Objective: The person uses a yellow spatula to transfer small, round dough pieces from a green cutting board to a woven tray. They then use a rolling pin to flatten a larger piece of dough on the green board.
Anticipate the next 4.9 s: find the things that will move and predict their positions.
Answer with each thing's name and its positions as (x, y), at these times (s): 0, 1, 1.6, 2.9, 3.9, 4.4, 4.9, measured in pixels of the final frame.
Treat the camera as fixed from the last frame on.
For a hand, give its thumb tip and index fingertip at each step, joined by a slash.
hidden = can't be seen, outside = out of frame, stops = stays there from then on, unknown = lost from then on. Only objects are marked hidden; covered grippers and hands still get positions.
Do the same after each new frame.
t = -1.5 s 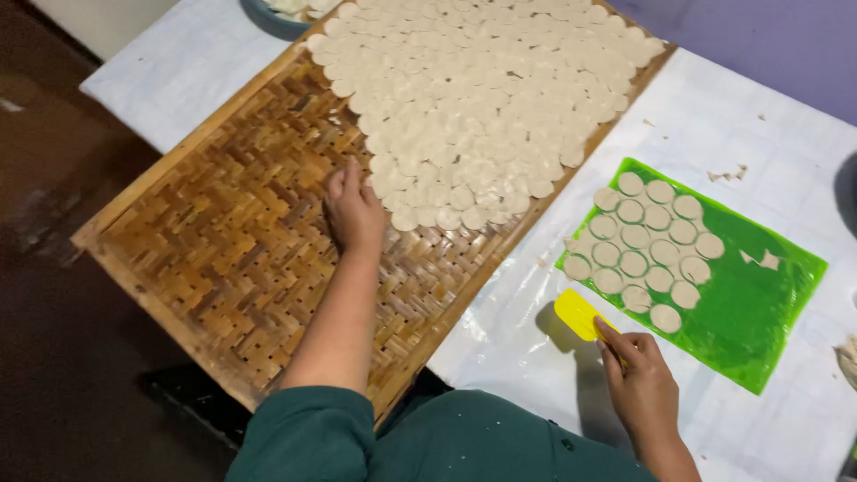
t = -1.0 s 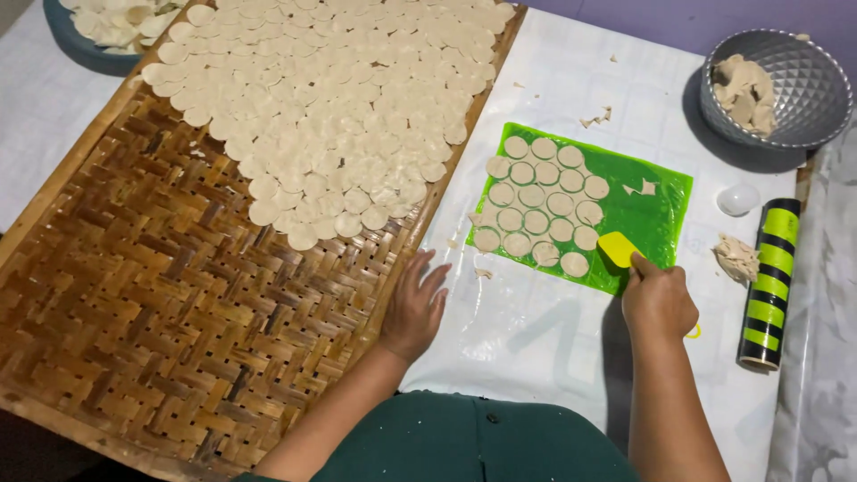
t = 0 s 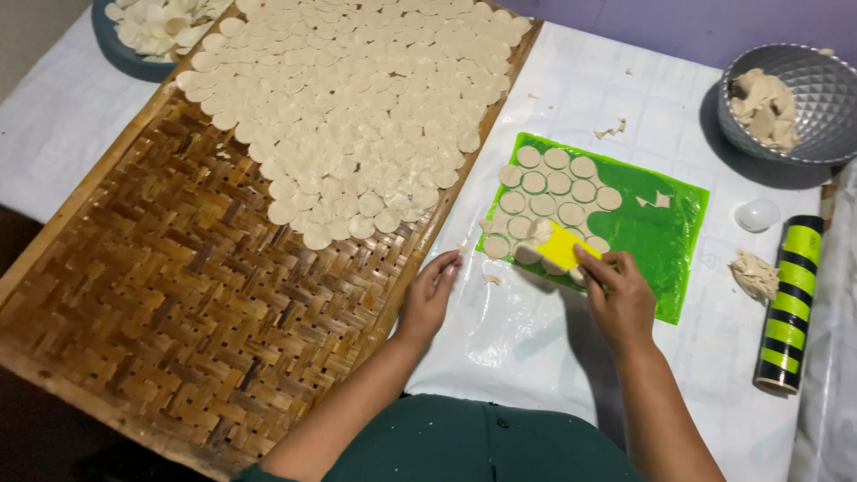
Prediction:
yellow spatula: (573, 254) (522, 246) (575, 242) (639, 285) (640, 236) (638, 216) (531, 245)
round dough piece: (540, 232) (481, 265) (454, 260) (261, 209) (254, 204) stops
round dough piece: (608, 198) (608, 198) (608, 198) (608, 198) (608, 198) (608, 198) (492, 234)
left hand: (453, 270)/(458, 254) (462, 261)/(480, 264) (448, 260)/(454, 255) (256, 217)/(253, 202) (405, 264)/(387, 232) (400, 265)/(386, 235) (417, 243)/(432, 240)
right hand: (582, 274)/(577, 251) (488, 275)/(500, 269) (543, 264)/(544, 265) (623, 304)/(632, 293) (646, 246)/(645, 239) (644, 231)/(639, 222) (545, 260)/(540, 238)

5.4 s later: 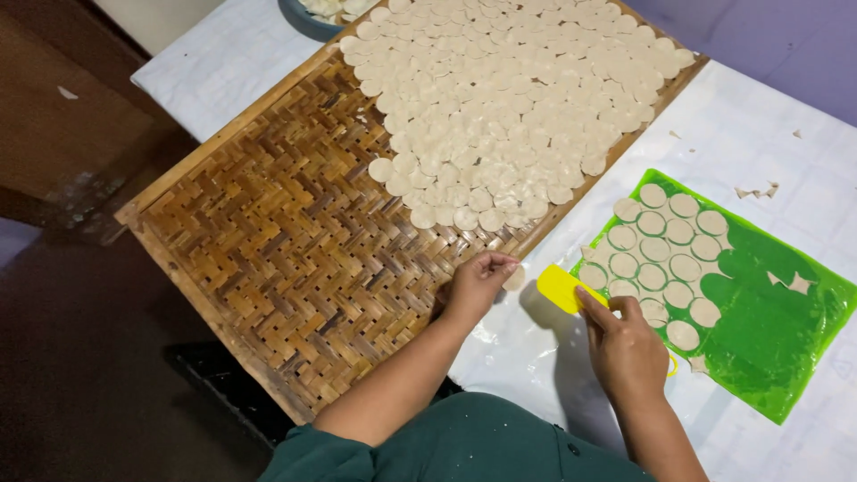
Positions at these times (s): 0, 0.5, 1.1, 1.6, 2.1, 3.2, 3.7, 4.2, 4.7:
yellow spatula: (573, 297) (606, 323) (632, 335) (702, 338) (737, 345) (576, 320) (601, 339) (616, 339) (630, 338)
round dough piece: (513, 277) (406, 222) (393, 207) stops
round dough piece: (704, 312) (704, 312) (704, 312) (704, 312) (704, 312) (536, 293) (411, 217) (373, 192) (374, 189)
left hand: (515, 267)/(516, 264) (400, 216)/(402, 215) (386, 198)/(387, 193) (381, 193)/(380, 194) (366, 186)/(368, 183) (535, 284)/(540, 283) (410, 224)/(412, 219) (363, 201)/(367, 184) (381, 200)/(363, 171)
right hand: (585, 317)/(577, 295) (615, 343)/(613, 321) (640, 353)/(642, 330) (705, 358)/(713, 339) (742, 365)/(735, 348) (589, 344)/(578, 320) (612, 363)/(608, 339) (628, 363)/(625, 339) (641, 360)/(642, 337)

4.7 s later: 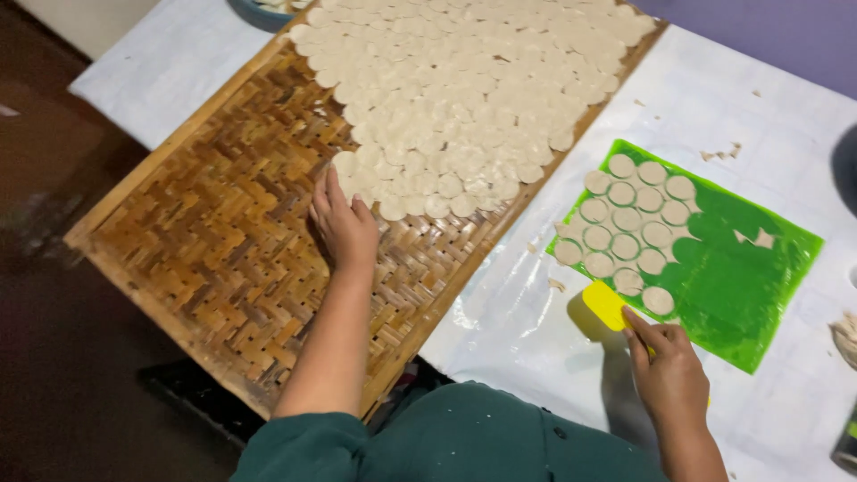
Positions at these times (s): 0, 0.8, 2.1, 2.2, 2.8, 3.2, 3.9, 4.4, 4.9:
yellow spatula: (616, 315) (716, 337) (572, 314) (565, 313) (593, 316) (596, 312) (717, 276) (742, 257) (681, 257)
round dough piece: (657, 300) (657, 300) (536, 296) (531, 294) (440, 226) (429, 220) stops
left hand: (355, 198)/(333, 170) (537, 299)/(547, 271) (530, 285)/(529, 277) (527, 284)/(525, 274) (430, 227)/(428, 214) (411, 220)/(407, 203) (510, 265)/(517, 248) (523, 285)/(532, 270) (524, 285)/(533, 271)
right hand: (628, 335)/(627, 313) (712, 358)/(711, 337) (584, 335)/(573, 313) (580, 334)/(569, 313) (606, 336)/(602, 313) (609, 334)/(606, 312) (716, 287)/(715, 277) (743, 276)/(742, 263) (685, 274)/(687, 256)

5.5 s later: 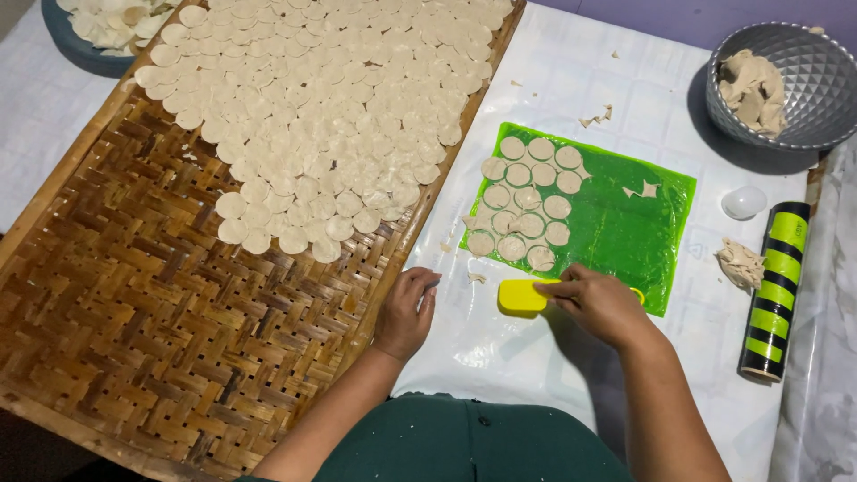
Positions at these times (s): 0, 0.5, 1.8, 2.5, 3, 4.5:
thin dough trimming: (534, 214) hidden (531, 217) (554, 203) hidden hidden
small dough scrap: (629, 191) (629, 191) (629, 191) (629, 191) (629, 191) (608, 191)
right hand: (555, 302)/(540, 287) (506, 231)/(514, 218) (533, 202)/(537, 203) (557, 213)/(555, 200) (543, 208)/(548, 205) (621, 197)/(647, 190)

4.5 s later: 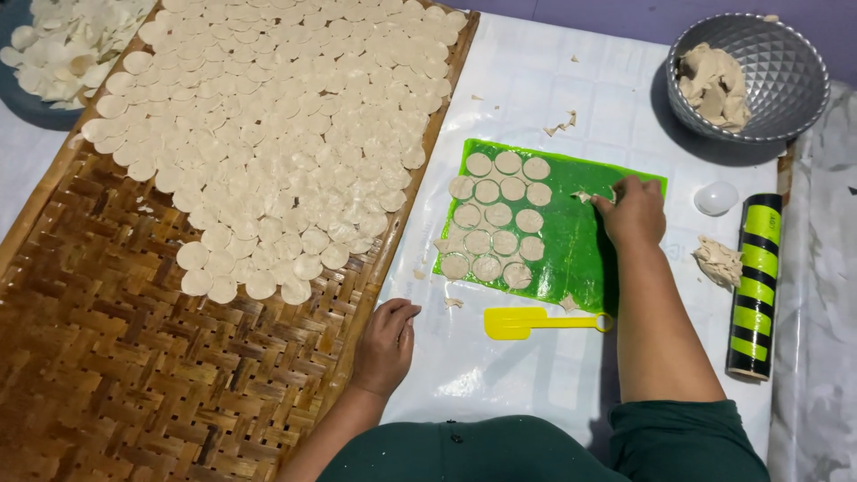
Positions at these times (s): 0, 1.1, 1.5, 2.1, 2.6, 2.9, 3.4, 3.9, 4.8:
yellow spatula: (536, 321) (536, 321) (536, 321) (536, 321) (540, 335) (541, 334) (602, 239) (576, 218) (469, 291)
round dough piece: (538, 194) (538, 194) (538, 194) (538, 194) (538, 194) (538, 194) (538, 194) (538, 194) (427, 285)
left hand: (410, 323)/(416, 309) (410, 322)/(417, 309) (408, 322)/(415, 309) (413, 322)/(420, 309) (415, 324)/(422, 311) (414, 324)/(422, 311) (415, 322)/(422, 308) (413, 324)/(420, 310) (405, 273)/(431, 279)
right hand: (596, 202)/(621, 193) (746, 254)/(742, 243) (721, 267)/(715, 253) (748, 259)/(750, 250) (547, 339)/(553, 329) (557, 348)/(555, 328) (614, 262)/(604, 242) (594, 231)/(578, 221) (499, 316)/(473, 294)

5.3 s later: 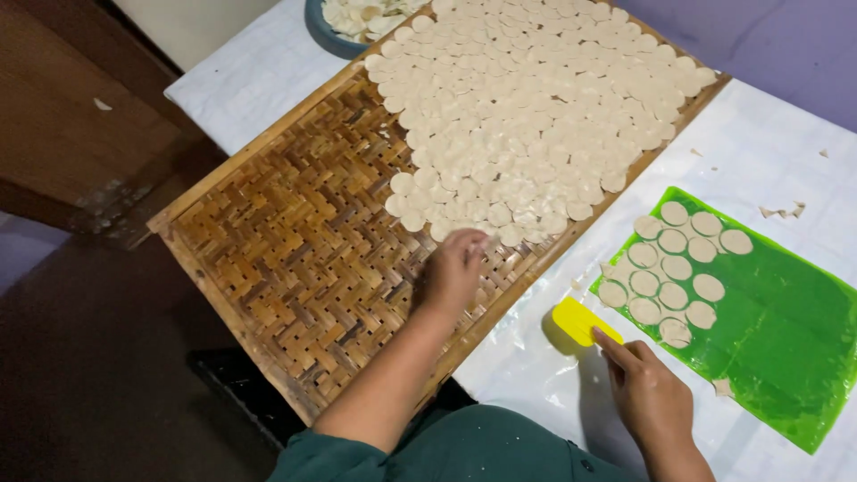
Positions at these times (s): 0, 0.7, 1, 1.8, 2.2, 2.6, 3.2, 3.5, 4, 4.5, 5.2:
yellow spatula: (589, 328) (609, 343) (610, 346) (741, 275) (739, 262) (661, 245) (548, 290) (571, 301) (603, 323) (604, 330) (741, 357)
round dough piece: (479, 246) (400, 169) (400, 171) hidden hidden hidden hidden hidden hidden hidden hidden
round dough piece: (735, 241) (735, 241) (735, 241) (735, 241) (720, 231) (634, 217) (506, 268) (396, 202) (378, 172) (372, 171) (380, 155)
left hand: (482, 249)/(485, 240) (376, 184)/(396, 165) (378, 197)/(390, 162) (498, 281)/(493, 241) (496, 278)/(492, 241) (508, 261)/(511, 240) (506, 261)/(507, 257) (395, 206)/(399, 203) (369, 167)/(371, 164) (364, 168)/(363, 166) (460, 209)/(458, 182)
right hand: (608, 361)/(597, 336) (628, 383)/(617, 351) (628, 382)/(621, 353) (757, 295)/(742, 278) (755, 286)/(742, 267) (674, 277)/(667, 254) (568, 318)/(554, 298) (590, 334)/(580, 311) (619, 357)/(612, 332) (620, 365)/(614, 338) (742, 382)/(741, 363)

